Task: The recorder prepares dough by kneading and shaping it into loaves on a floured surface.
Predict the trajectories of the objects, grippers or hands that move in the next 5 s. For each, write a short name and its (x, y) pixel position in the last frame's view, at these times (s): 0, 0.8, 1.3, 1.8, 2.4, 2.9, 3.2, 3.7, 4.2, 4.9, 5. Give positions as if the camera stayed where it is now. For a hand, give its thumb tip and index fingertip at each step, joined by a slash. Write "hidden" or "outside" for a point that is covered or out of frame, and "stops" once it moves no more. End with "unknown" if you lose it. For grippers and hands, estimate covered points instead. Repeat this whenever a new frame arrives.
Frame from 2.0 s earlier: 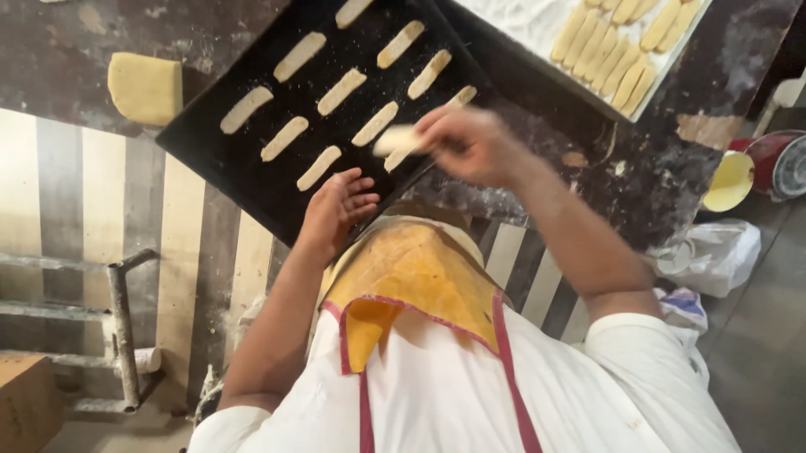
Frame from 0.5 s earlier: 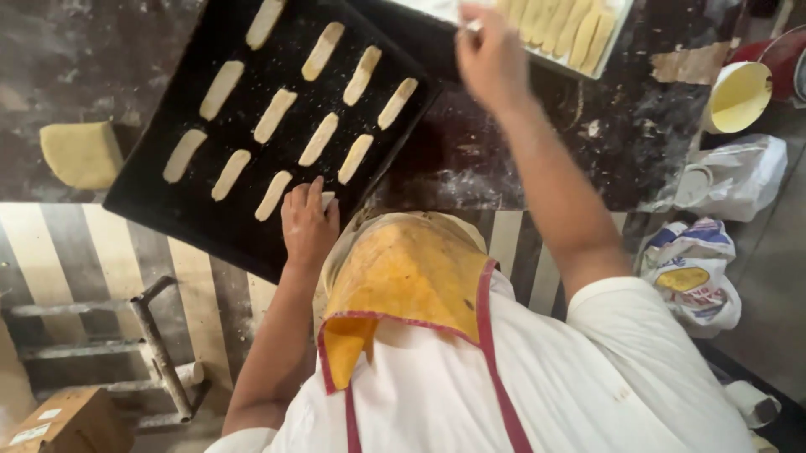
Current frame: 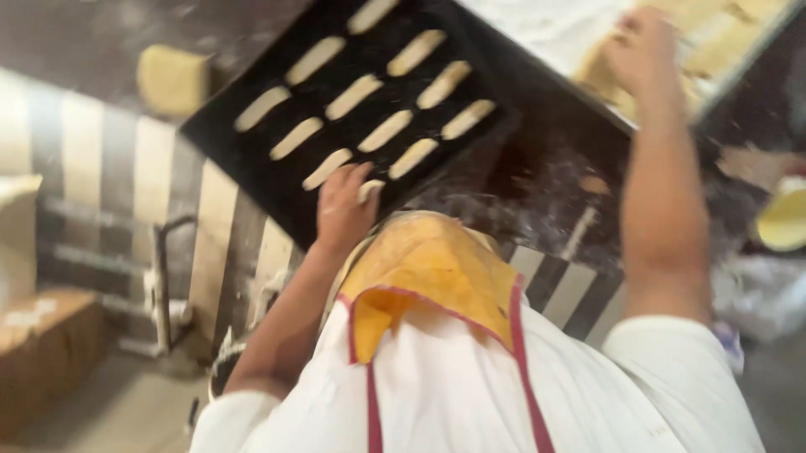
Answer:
sugared dough strip: (368, 191) (238, 183) stops
sugared dough strip: hidden (192, 174) (140, 140) (142, 136) (145, 132) (109, 150) stops
sugared dough strip: hidden hidden hidden hidden hidden hidden hidden (183, 167) (131, 227) (154, 202) (154, 206)
left hand: (375, 190)/(367, 165) (221, 162)/(229, 156) (143, 122)/(141, 111) (166, 133)/(111, 98) (189, 154)/(133, 120) (247, 163)/(215, 131) (317, 196)/(305, 167) (262, 175)/(288, 174) (220, 189)/(227, 185) (200, 179)/(207, 162) (200, 183)/(207, 169)
right hand: (618, 48)/(622, 35) (243, 199)/(232, 177) (235, 189)/(228, 169) (322, 180)/(315, 163) (366, 171)/(359, 156) (512, 18)/(519, 3) (538, 18)/(548, 4) (307, 168)/(304, 151) (221, 228)/(207, 219) (265, 196)/(259, 185) (276, 187)/(271, 178)

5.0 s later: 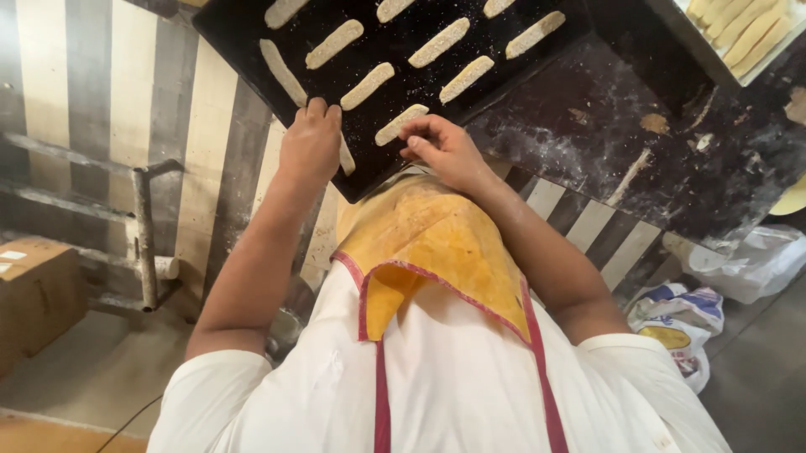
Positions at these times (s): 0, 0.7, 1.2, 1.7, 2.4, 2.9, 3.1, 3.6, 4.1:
black baking tray: (384, 44) (380, 43) (360, 42) (327, 13) outside outside outside outside outside
sugared dough strip: (345, 154) (304, 158) stops
left hand: (326, 132)/(333, 117) (362, 168)/(305, 137) (337, 171)/(288, 150) (276, 137)/(262, 137) (247, 141)/(242, 123) (420, 9)/outside (469, 26)/(462, 0) (485, 52)/(482, 37) (478, 9)/outside
right hand: (411, 142)/(403, 132) (433, 132)/(426, 125) (489, 128)/(481, 123) (530, 126)/(523, 119) (485, 99)/(483, 81) outside outside outside outside

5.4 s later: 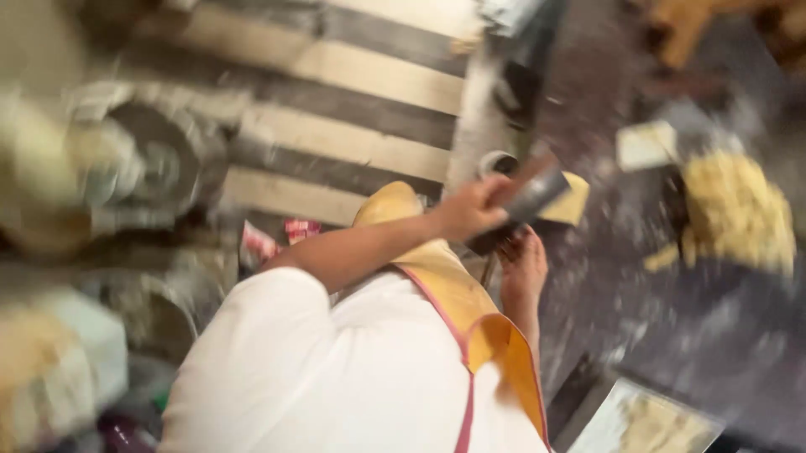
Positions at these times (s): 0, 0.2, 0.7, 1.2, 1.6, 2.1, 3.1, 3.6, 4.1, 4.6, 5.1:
wooden-handled dough scraper: (526, 199) (520, 218) (526, 227) (547, 247) (545, 237) (511, 133) outside (438, 37) (362, 35) (399, 48) (437, 68)
smooth dough block: (567, 200) (567, 200) (567, 200) (567, 200) (567, 200) (567, 200) (486, 132) (449, 100) (446, 96) (455, 76) (455, 76)
left hand: (498, 209)/(506, 180) (495, 235)/(504, 209) (330, 133)/(322, 122) (312, 105)/(296, 104) (196, 61)/(216, 82) (360, 29)/(361, 28) outside (392, 41)/(417, 32) (333, 43)/(353, 19) (357, 49)/(377, 20) (387, 68)/(413, 44)
right hand: (528, 236)/(522, 224) (541, 238)/(533, 229) (538, 237)/(524, 229) (557, 253)/(545, 248) (554, 246)/(542, 239) (530, 146)/(520, 140) outside (382, 108)/(439, 120) (398, 87)/(438, 89) (381, 167)/(381, 155) (415, 79)/(431, 78)

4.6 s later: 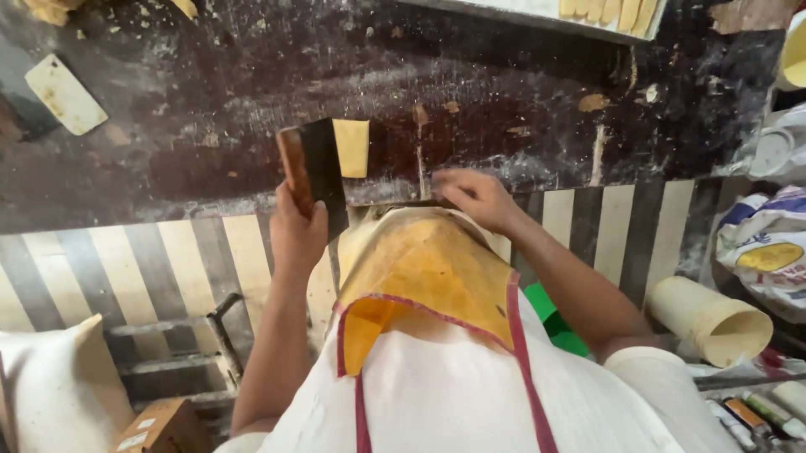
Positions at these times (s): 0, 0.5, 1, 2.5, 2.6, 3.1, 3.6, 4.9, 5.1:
wooden-handled dough scraper: (314, 174) (337, 131) (349, 69) (319, 132) (327, 133) (360, 152) (300, 131) (320, 135) (322, 134)
bunch of cut dough slices: hidden (349, 146) hidden (374, 151) (401, 124) outside stops
left hand: (317, 205)/(291, 181) (337, 175)/(314, 142) (347, 122)/(326, 89) (327, 166)/(296, 137) (333, 168)/(302, 138) (363, 182)/(337, 148) (309, 171)/(277, 133) (322, 180)/(300, 144) (324, 182)/(301, 144)
right hand: (442, 197)/(429, 188) (353, 133)/(354, 109) (352, 129)/(356, 116) (379, 136)/(380, 121) (404, 122)/(403, 105) (522, 37)/(520, 15) (353, 141)/(353, 114) (340, 130)/(342, 106) (337, 129)/(339, 109)

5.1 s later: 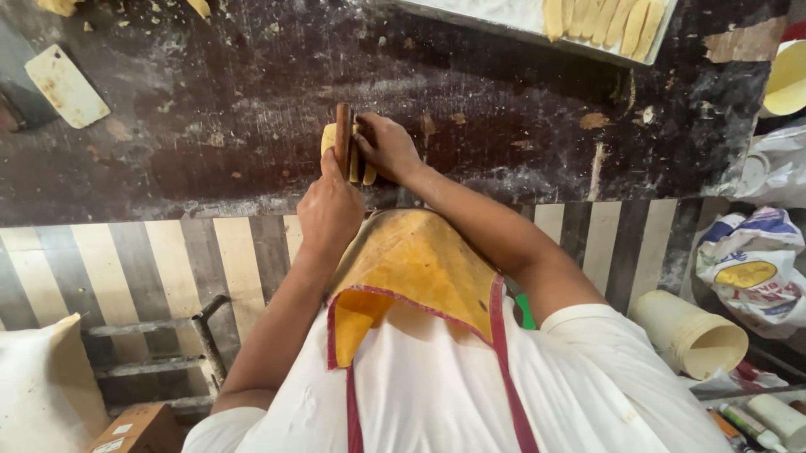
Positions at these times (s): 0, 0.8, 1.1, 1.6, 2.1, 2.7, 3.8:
wooden-handled dough scraper: (345, 141) (325, 136) (348, 141) (313, 154) (314, 139) (312, 113) (295, 125)
bunch of cut dough slices: (361, 164) (396, 147) (523, 11) (508, 17) stops
bunch of cut dough slices: hidden hidden hidden hidden (331, 156) (347, 159) (352, 164)
left hand: (345, 186)/(325, 150) (334, 169)/(301, 139) (355, 176)/(325, 144) (324, 188)/(291, 155) (318, 185)/(293, 145) (320, 158)/(292, 123) (310, 167)/(279, 137)
right hand: (358, 136)/(360, 117) (396, 137)/(391, 123) (503, 23)/(503, 10) (396, 139)/(394, 120) (333, 140)/(335, 118) (344, 138)/(345, 129) (348, 145)/(347, 134)

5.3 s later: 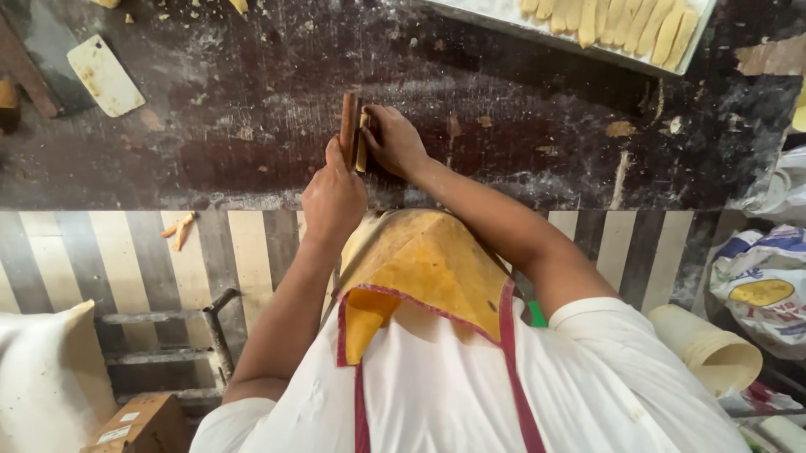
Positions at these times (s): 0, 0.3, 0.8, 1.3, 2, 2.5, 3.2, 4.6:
wooden-handled dough scraper: (351, 130) (362, 104) (335, 122) (359, 116) (307, 160) (380, 154) (361, 154) (231, 139)
bunch of cut dough slices: (361, 146) (368, 147) (378, 149) (381, 159) (395, 142) outside hidden hidden
left hand: (349, 175)/(329, 136) (359, 143)/(340, 109) (341, 165)/(312, 130) (358, 148)/(338, 115) (319, 187)/(289, 162) (387, 184)/(359, 158) (376, 191)/(343, 174) (246, 167)/(229, 159)
right hand: (366, 129)/(367, 107) (365, 130)/(370, 110) (375, 128)/(378, 118) (369, 124)/(374, 115) (400, 135)/(395, 118) (517, 1)/outside (419, 121)/(407, 104) outside

